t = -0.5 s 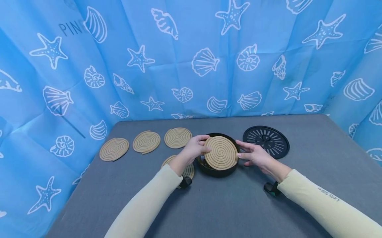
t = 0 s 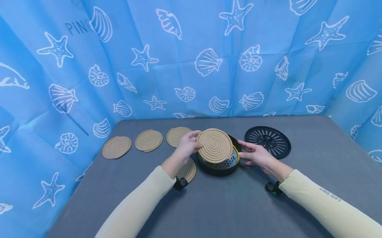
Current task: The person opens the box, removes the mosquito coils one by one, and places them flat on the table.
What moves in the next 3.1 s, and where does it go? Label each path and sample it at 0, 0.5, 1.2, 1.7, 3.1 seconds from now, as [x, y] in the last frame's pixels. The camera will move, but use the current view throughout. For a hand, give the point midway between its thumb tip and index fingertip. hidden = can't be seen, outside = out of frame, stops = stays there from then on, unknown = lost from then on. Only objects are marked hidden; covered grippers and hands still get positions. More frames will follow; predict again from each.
tan spiral mosquito coil: [214, 145] [203, 145] [191, 148] [183, 151] [153, 162]
left hand: [205, 137] [193, 137] [181, 141] [173, 145] [142, 155]

